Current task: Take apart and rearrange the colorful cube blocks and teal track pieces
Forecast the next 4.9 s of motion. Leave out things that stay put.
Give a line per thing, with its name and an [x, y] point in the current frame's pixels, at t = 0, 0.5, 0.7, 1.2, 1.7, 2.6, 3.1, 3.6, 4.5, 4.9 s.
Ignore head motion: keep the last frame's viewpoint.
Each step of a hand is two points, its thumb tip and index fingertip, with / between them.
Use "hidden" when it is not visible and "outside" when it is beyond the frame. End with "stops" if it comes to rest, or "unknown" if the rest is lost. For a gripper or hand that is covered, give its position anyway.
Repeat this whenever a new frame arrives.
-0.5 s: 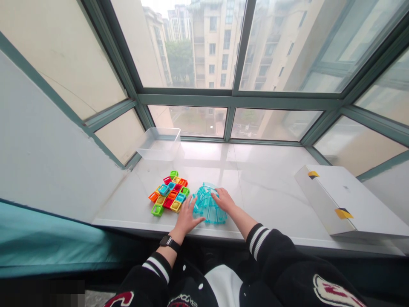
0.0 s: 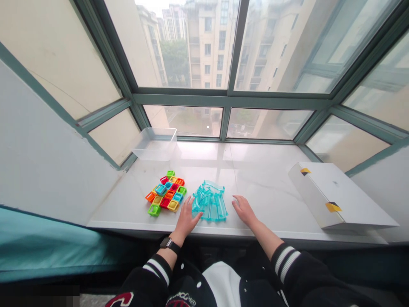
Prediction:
wavy teal track piece: [214, 186] [214, 186] [214, 186] [214, 186] [214, 186] [222, 178] [222, 180] [247, 188] [234, 208] [245, 202]
left hand: [200, 212]/[194, 198] [197, 209]/[191, 200] [196, 209]/[193, 200] [197, 210]/[193, 200] [197, 210]/[193, 199] [201, 212]/[193, 199] [201, 212]/[193, 199] [195, 210]/[190, 198] [217, 198]/[217, 191] [215, 204]/[213, 194]
right hand: [233, 202]/[231, 197] [239, 215]/[237, 209] [240, 215]/[237, 209] [241, 213]/[238, 208] [229, 197]/[226, 190] [227, 190]/[228, 184] [224, 189]/[228, 187] [246, 205]/[246, 200] [240, 221]/[239, 208] [251, 217]/[252, 207]

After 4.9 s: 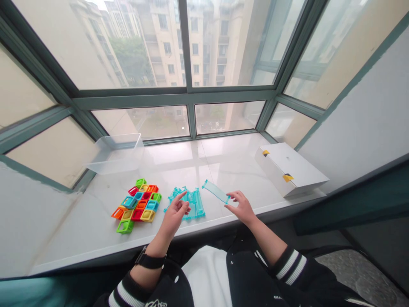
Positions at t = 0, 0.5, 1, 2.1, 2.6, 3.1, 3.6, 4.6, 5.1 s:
wavy teal track piece: [216, 192] [243, 175] stops
curved teal track piece: hidden hidden hidden hidden hidden [191, 191] [191, 189] [202, 186] [204, 187]
left hand: [188, 202]/[187, 193] [181, 217]/[182, 214] [191, 222]/[193, 220] [189, 222]/[189, 218] [189, 225]/[192, 216] [192, 227]/[195, 216] [192, 227]/[195, 216] [199, 214]/[197, 200] [202, 215]/[200, 201]
right hand: [227, 204]/[226, 195] [246, 184]/[250, 181] [243, 183]/[249, 180] [247, 185]/[254, 181] [198, 210]/[193, 203] [200, 204]/[192, 201] [203, 194]/[198, 193] [208, 198]/[211, 197] [213, 200]/[212, 198]

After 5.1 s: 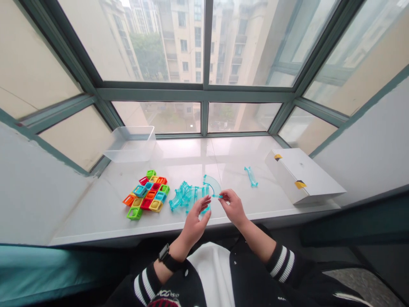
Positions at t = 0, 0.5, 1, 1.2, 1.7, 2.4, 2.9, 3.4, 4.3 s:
curved teal track piece: [213, 184] [238, 175] stops
left hand: [209, 210]/[209, 197] [191, 205]/[189, 195] [172, 208]/[170, 200] [173, 208]/[171, 201] [175, 209]/[173, 202] [184, 212]/[181, 208] [184, 213]/[186, 212] [187, 215]/[188, 213] [190, 218]/[191, 214]
right hand: [220, 198]/[220, 196] [240, 185]/[241, 185] [239, 185]/[238, 184] [239, 185]/[237, 184] [239, 186]/[237, 183] [236, 196]/[235, 192] [209, 213]/[202, 204] [213, 209]/[208, 205] [214, 203]/[212, 201]

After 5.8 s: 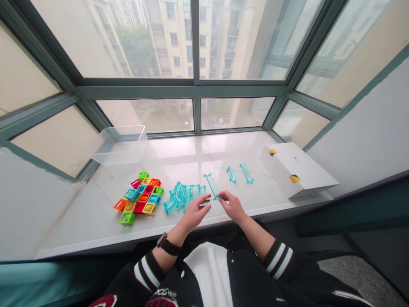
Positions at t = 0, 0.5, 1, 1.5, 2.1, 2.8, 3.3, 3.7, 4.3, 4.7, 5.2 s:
straight teal track piece: [212, 186] [216, 177] stops
left hand: [211, 205]/[211, 197] [225, 190]/[216, 182] [225, 191]/[215, 183] [225, 193]/[217, 183] [225, 194]/[217, 184] [225, 194]/[216, 184] [224, 195]/[216, 183] [224, 195]/[216, 184] [224, 196]/[216, 183] [225, 195]/[216, 183] [221, 194]/[217, 183]
right hand: [219, 198]/[218, 198] [222, 187]/[218, 183] [223, 191]/[220, 183] stops

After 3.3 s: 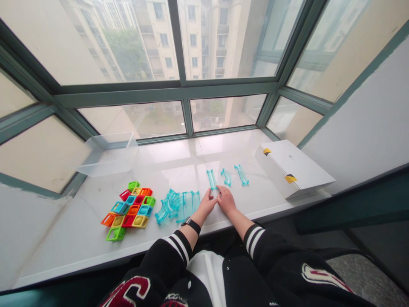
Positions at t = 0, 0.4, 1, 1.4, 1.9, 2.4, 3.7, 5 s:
curved teal track piece: hidden hidden hidden hidden hidden [162, 213] [163, 207] [161, 203]
left hand: [219, 200]/[211, 188] [220, 200]/[211, 188] [220, 201]/[211, 188] [220, 200]/[211, 188] [215, 200]/[211, 189] [152, 225]/[154, 218] [168, 214]/[171, 212] [155, 211]/[156, 209]
right hand: [220, 195]/[216, 186] [220, 195]/[215, 186] [220, 195]/[216, 186] [220, 195]/[216, 186] [221, 196]/[217, 186] [223, 197]/[219, 189] [219, 208]/[214, 199] [219, 208]/[215, 199]

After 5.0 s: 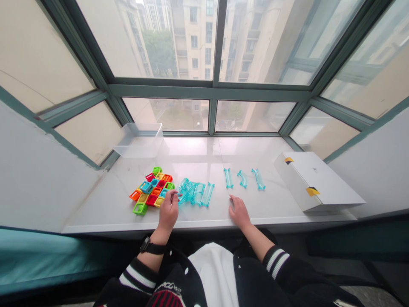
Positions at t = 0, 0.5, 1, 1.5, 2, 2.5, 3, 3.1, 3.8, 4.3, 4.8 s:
curved teal track piece: [183, 188] [183, 178] [204, 198] [207, 201] [207, 200] [223, 188] [245, 181] [245, 181] [243, 177] stops
left hand: [177, 195]/[178, 194] [179, 197]/[180, 194] [198, 206]/[194, 201] [200, 206]/[195, 196] [200, 203]/[197, 190] [213, 196]/[207, 185] [244, 200]/[242, 189] [245, 199]/[243, 188] [246, 193]/[240, 181] stops
right hand: [232, 206]/[229, 196] [232, 206]/[228, 196] [231, 198]/[229, 191] [223, 201]/[218, 197] [222, 206]/[220, 204] [231, 200]/[229, 200] [250, 194]/[248, 193] [251, 193]/[249, 192] [249, 187]/[244, 184] stops

